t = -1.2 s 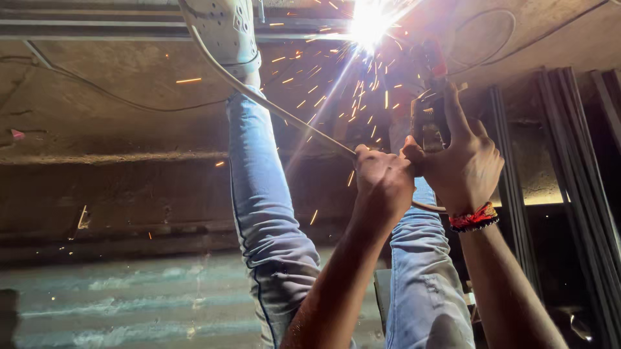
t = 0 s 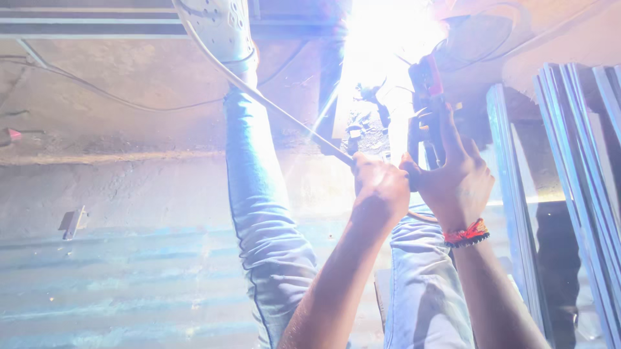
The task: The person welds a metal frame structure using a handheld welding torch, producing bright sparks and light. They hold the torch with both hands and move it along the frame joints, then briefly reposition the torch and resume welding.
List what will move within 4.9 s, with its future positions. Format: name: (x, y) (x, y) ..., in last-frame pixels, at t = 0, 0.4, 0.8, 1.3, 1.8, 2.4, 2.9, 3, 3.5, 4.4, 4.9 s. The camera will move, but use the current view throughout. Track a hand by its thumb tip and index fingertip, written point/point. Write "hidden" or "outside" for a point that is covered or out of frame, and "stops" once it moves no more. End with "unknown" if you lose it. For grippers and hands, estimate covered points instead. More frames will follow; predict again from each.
black and red welding electrode holder: (428, 109) (434, 115) (434, 113) (434, 116) (434, 112) (461, 121) outside outside outside outside outside
thick beige welding cable: (281, 112) (286, 118) (287, 115) (290, 120) (290, 117) (276, 125) (261, 117) (264, 107) (276, 77) (284, 71) (284, 74)
left hand: (393, 187)/(394, 189) (393, 188)/(393, 190) (394, 185)/(393, 188) (398, 185)/(396, 190) (396, 194)/(395, 196) (401, 177)/(402, 178) (422, 187)/(410, 182) (438, 187)/(429, 172) (478, 190)/(464, 186) (480, 181)/(467, 178) (477, 185)/(473, 174)
right hand: (405, 160)/(445, 104) (403, 163)/(450, 106) (408, 157)/(456, 99) (409, 163)/(453, 102) (406, 160)/(454, 100) (426, 150)/(499, 102) (588, 50)/outside (610, 22)/outside outside outside outside

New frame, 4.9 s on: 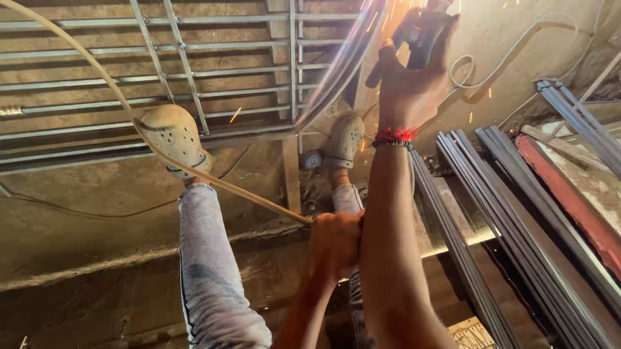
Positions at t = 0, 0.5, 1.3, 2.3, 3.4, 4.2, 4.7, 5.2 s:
black and red welding electrode holder: (427, 25) (429, 25) (423, 27) (417, 26) (408, 31) (407, 15) stops
right hand: (388, 49)/(459, 17) (389, 46)/(461, 15) (383, 41)/(453, 13) (378, 46)/(443, 15) (374, 45)/(436, 17) (374, 27)/outside (372, 27)/(416, 4) (370, 28)/outside

